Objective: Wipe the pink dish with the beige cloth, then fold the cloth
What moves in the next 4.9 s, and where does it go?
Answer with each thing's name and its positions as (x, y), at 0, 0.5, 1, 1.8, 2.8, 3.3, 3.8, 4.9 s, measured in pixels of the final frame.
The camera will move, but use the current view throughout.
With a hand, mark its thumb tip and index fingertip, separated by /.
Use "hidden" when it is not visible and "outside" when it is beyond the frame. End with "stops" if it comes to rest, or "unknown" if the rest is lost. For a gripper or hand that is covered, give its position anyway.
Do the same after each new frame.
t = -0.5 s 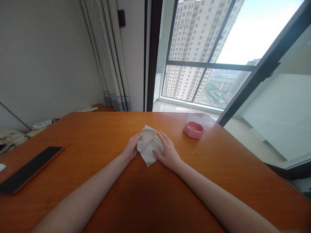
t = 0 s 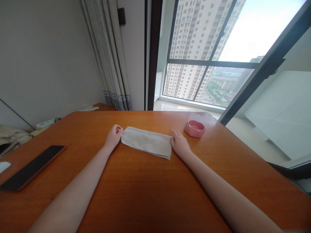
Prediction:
left hand: (123, 128)/(122, 130) (130, 136)/(127, 138) (129, 137)/(129, 135) (131, 137)/(131, 135) (128, 137)/(129, 136) (140, 140)/(140, 134) (129, 138)/(127, 141) (148, 140)/(148, 137)
right hand: (172, 138)/(171, 130) (170, 139)/(168, 132) (172, 139)/(167, 136) (175, 137)/(171, 136) (173, 139)/(169, 138) (161, 143)/(164, 135) (165, 141)/(167, 135) (170, 137)/(166, 135)

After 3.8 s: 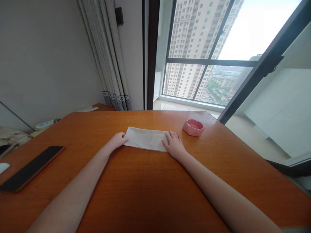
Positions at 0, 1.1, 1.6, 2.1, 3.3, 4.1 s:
pink dish: (194, 127) (194, 127) (194, 127) (194, 127) (192, 127) (152, 135)
beige cloth: (147, 139) (150, 142) (166, 150) (211, 155) (206, 154) (206, 154)
left hand: (127, 138)/(125, 141) (146, 140)/(147, 136) (154, 149)/(156, 145) (150, 148)/(153, 145) (153, 152)/(154, 151) (153, 149)/(151, 146)
right hand: (163, 140)/(166, 134) (168, 136)/(164, 134) (159, 144)/(162, 144) (194, 145)/(194, 142) (190, 130)/(192, 126) (153, 149)/(152, 146)

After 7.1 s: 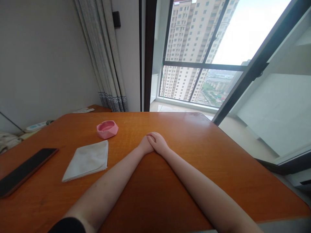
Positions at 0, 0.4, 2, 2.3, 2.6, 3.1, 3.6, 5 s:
pink dish: (107, 129) (107, 129) (147, 135) (147, 136) (148, 137) (148, 137) hidden (146, 132)
beige cloth: (89, 160) (89, 160) (89, 160) (89, 160) (89, 160) (90, 156) (135, 144) (146, 138)
right hand: (148, 137)/(146, 137) (148, 138)/(145, 137) (156, 129)/(151, 132) (156, 130)/(151, 134) (157, 131)/(152, 134) (160, 129)/(155, 132) (146, 137)/(141, 131) (144, 143)/(144, 145)

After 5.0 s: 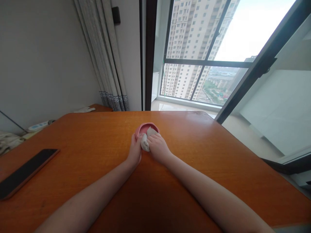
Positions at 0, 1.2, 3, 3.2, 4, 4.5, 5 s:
beige cloth: (148, 139) (146, 143) (146, 144) (146, 143) (147, 142) (146, 146) (146, 143)
left hand: (142, 134)/(142, 134) (145, 134)/(143, 126) (143, 129)/(144, 130) (146, 131)/(142, 131) (147, 131)/(139, 123) (148, 134)/(145, 128) (145, 131)/(144, 128)

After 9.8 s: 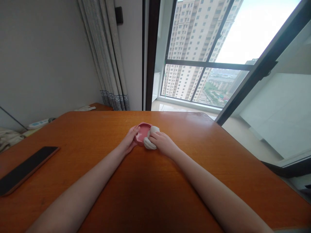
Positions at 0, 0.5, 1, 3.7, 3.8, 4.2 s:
beige cloth: (152, 138) (148, 140) (149, 140) (163, 127) (165, 125) (158, 133)
left hand: (140, 129)/(142, 128) (142, 130)/(145, 132) (144, 133)/(146, 135) (139, 131)/(142, 128) (139, 131)/(142, 128) (142, 130)/(141, 125)
right hand: (151, 142)/(149, 142) (146, 142)/(143, 139) (146, 142)/(143, 140) (160, 132)/(155, 125) (161, 129)/(157, 123) (152, 135)/(156, 125)

